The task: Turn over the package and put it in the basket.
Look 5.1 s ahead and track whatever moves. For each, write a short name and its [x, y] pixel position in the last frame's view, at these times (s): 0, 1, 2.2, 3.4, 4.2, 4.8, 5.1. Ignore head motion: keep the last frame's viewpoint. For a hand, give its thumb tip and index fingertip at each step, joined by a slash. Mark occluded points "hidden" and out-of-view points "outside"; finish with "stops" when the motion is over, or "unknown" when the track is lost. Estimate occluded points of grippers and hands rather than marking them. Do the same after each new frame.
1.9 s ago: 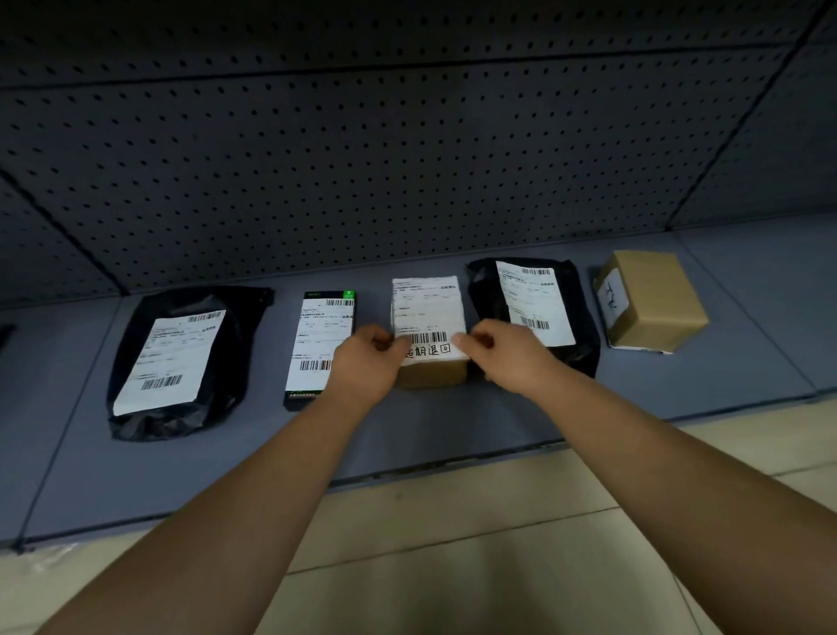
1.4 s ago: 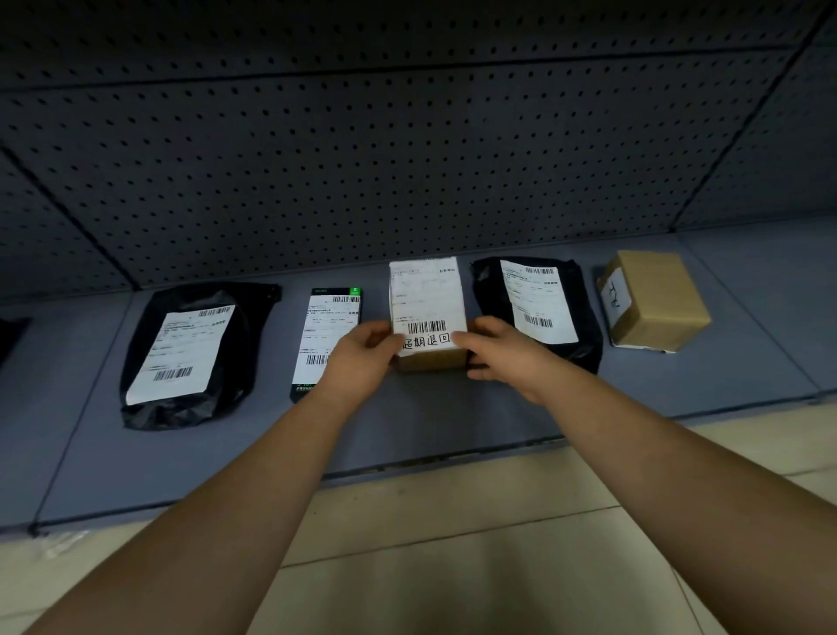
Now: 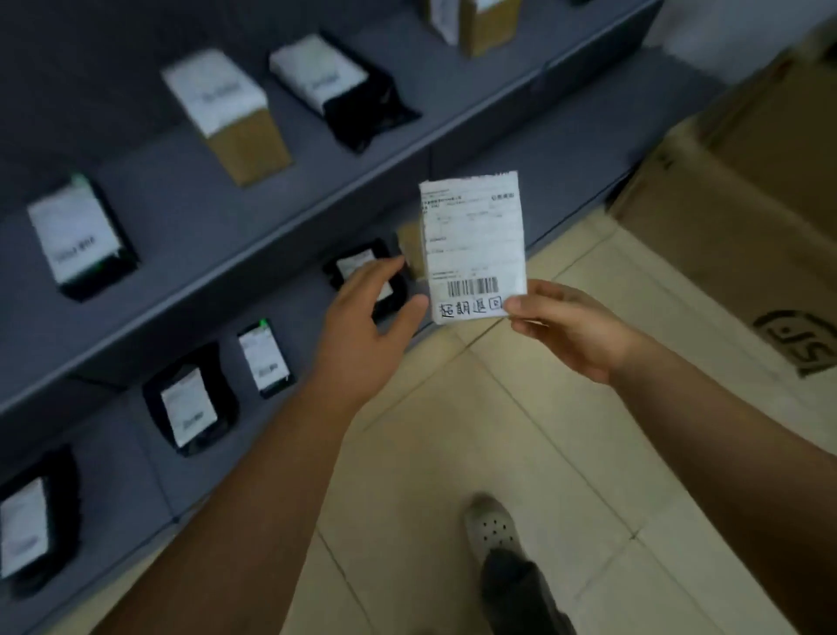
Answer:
small cardboard box with white label: [472, 246] hidden outside outside hidden hidden hidden

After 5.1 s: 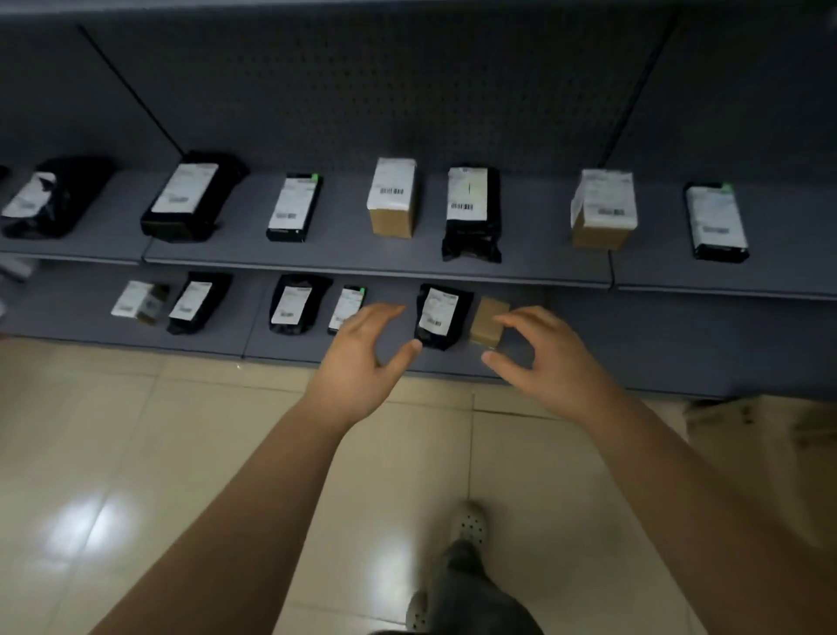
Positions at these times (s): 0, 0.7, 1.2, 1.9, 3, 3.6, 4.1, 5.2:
black plastic mailer bag with white label: [442, 316] [442, 316] [439, 316] [439, 285] [436, 291] [439, 291] [429, 313] [429, 314]
left hand: [415, 341]/[402, 307] [409, 337]/[403, 325] [425, 316]/[419, 314] [419, 300]/[419, 290] [421, 308]/[423, 301] [417, 302]/[412, 288] [418, 315]/[411, 311] [488, 343]/[488, 321]
right hand: [485, 354]/[492, 320] [436, 346]/[444, 335] [441, 322]/[462, 313] [444, 299]/[456, 283] [445, 298]/[437, 296] [444, 303]/[439, 296] [437, 324]/[447, 312] [499, 330]/[499, 338]

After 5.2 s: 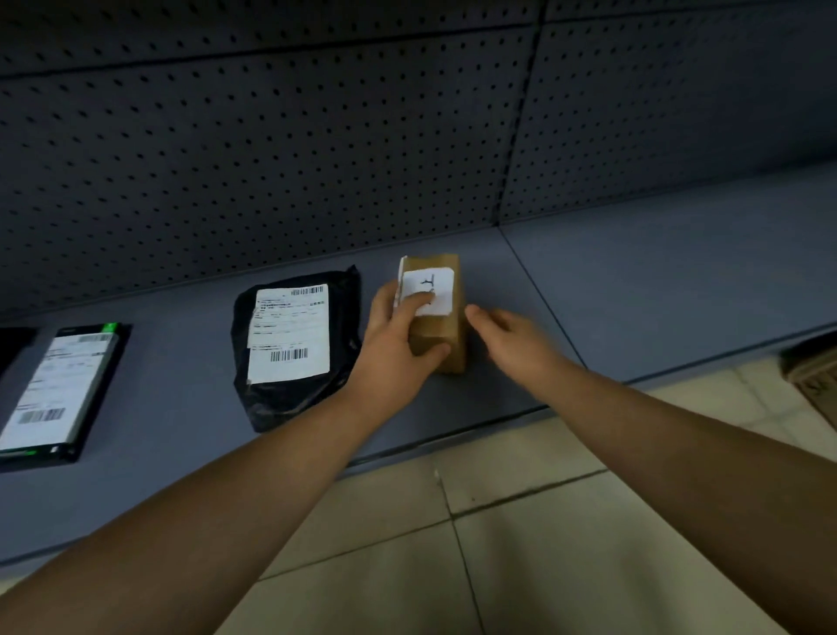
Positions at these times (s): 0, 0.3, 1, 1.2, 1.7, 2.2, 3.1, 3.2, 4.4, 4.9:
small brown box with label and side sticker: [430, 312] [441, 309] [459, 293] [458, 307] [444, 257] [468, 272] [524, 271] [557, 273] hidden hidden
left hand: [445, 347]/[427, 295] [444, 353]/[417, 313] [436, 329]/[420, 300] [434, 288]/[396, 233] [421, 276]/[393, 264] [437, 292]/[414, 305] [417, 306]/[396, 273] [436, 325]/[411, 279] unknown
right hand: [462, 305]/[462, 330] [465, 326]/[467, 312] [472, 329]/[488, 296] [490, 341]/[491, 301] [494, 292]/[501, 288] [499, 286]/[491, 267] [562, 327]/[538, 326] [609, 335]/[568, 352] unknown

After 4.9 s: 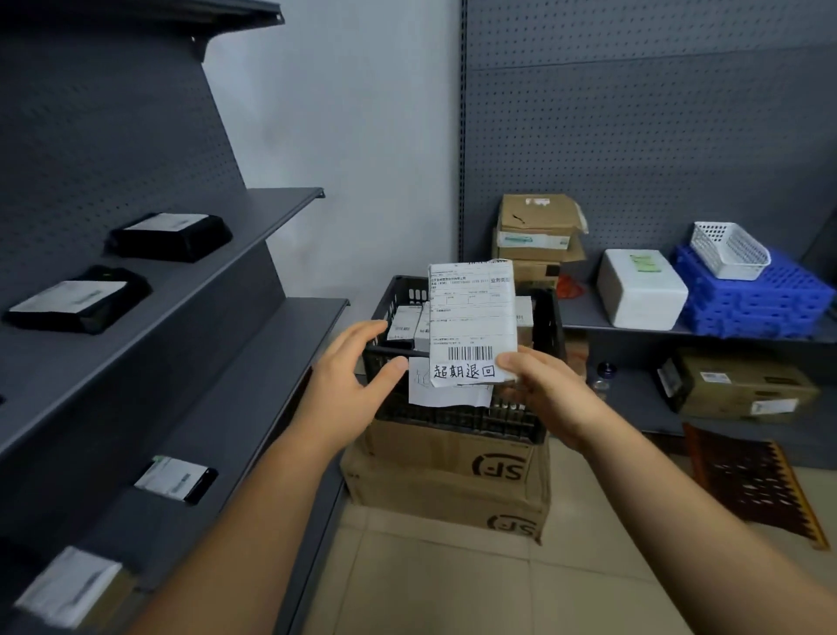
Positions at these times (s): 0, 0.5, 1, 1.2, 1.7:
small brown box with label and side sticker: [472, 322] [491, 273] [508, 302] [506, 325] [507, 341]
left hand: [400, 359]/[389, 321] [439, 285]/[434, 270] [476, 295]/[472, 287] [478, 312]/[475, 304] [475, 327]/[473, 322]
right hand: [497, 359]/[479, 350] [500, 292]/[494, 297] [516, 314]/[511, 316] [517, 333]/[511, 336] [519, 347]/[513, 353]

